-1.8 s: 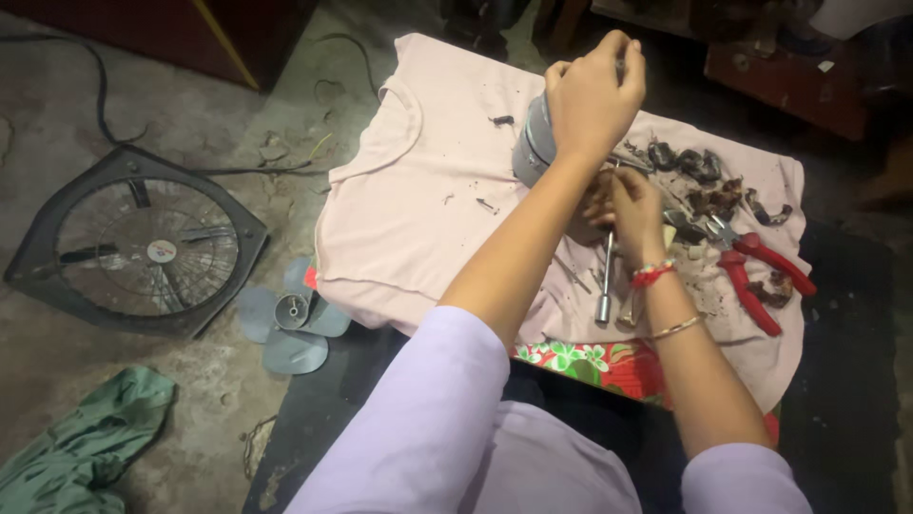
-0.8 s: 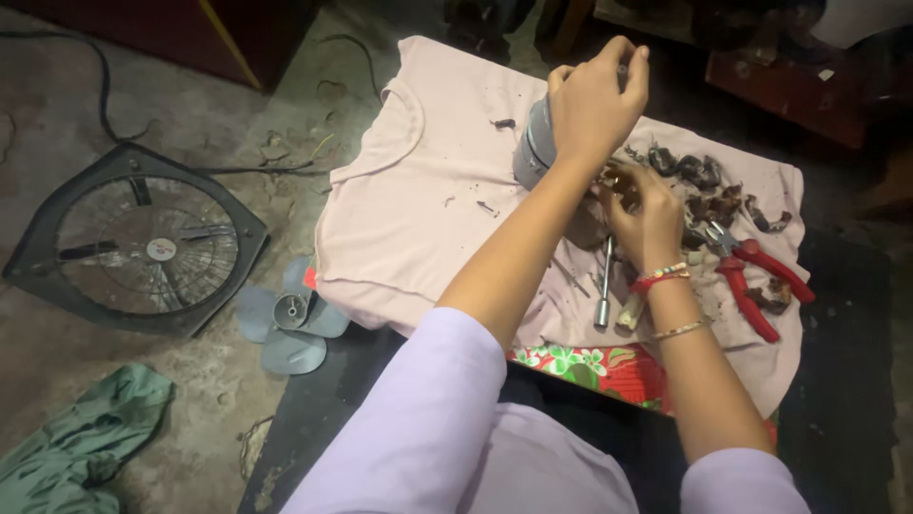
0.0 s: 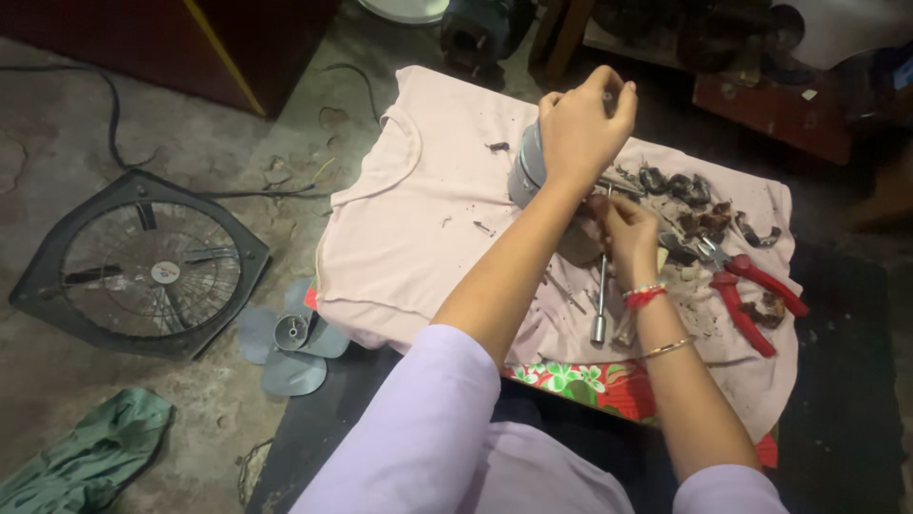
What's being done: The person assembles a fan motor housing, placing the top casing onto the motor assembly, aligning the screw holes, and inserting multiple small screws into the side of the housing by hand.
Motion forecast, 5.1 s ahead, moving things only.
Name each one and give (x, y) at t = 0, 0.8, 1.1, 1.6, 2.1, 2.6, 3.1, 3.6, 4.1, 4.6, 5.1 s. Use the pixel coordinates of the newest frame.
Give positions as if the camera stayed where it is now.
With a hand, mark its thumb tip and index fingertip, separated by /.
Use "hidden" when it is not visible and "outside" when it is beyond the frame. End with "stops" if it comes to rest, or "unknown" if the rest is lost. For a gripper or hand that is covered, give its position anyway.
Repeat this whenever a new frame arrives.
left hand: (632, 86)/(620, 95) (630, 85)/(618, 93) (628, 87)/(616, 94) (627, 86)/(618, 90) (628, 87)/(616, 94) (627, 83)/(611, 71) (624, 87)/(608, 69) (629, 84)/(617, 74) (627, 87)/(616, 88) (626, 88)/(615, 88) (618, 85)/(608, 85)

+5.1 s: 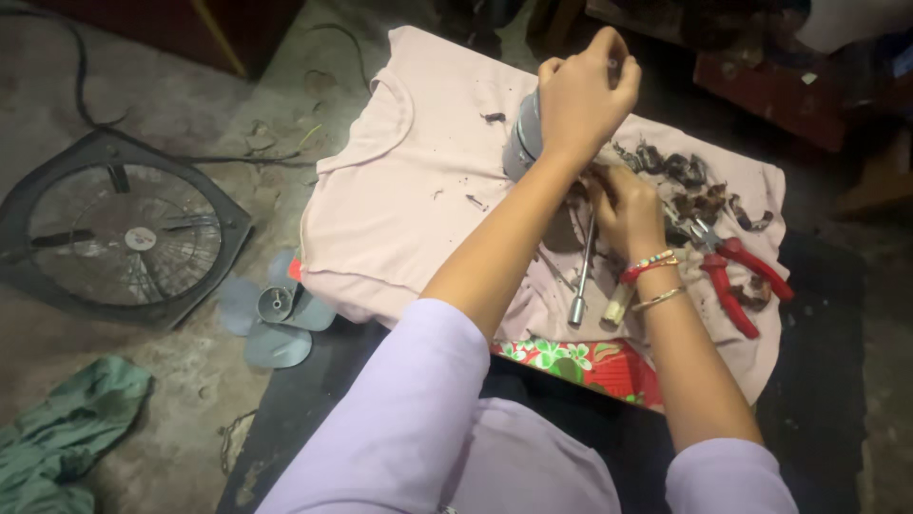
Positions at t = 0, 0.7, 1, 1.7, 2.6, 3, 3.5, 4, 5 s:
right hand: (593, 180)/(594, 169) (600, 173)/(584, 183) (595, 179)/(593, 172) (601, 176)/(589, 183) (592, 176)/(593, 175) (596, 174)/(581, 185) (590, 177)/(586, 176) (591, 177)/(586, 175) (584, 180)/(593, 170)

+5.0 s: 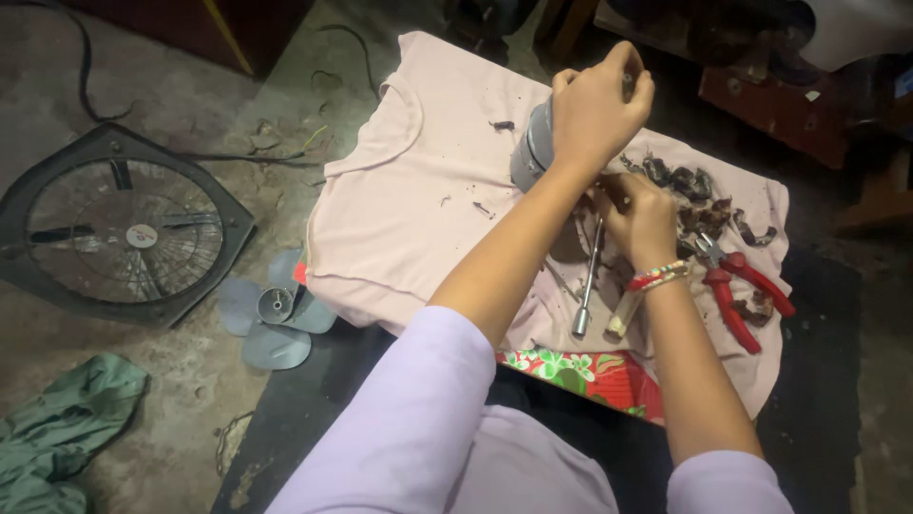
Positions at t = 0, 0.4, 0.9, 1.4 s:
right hand: (595, 191)/(605, 182) (600, 188)/(598, 177) (604, 186)/(595, 192) (604, 184)/(590, 195)

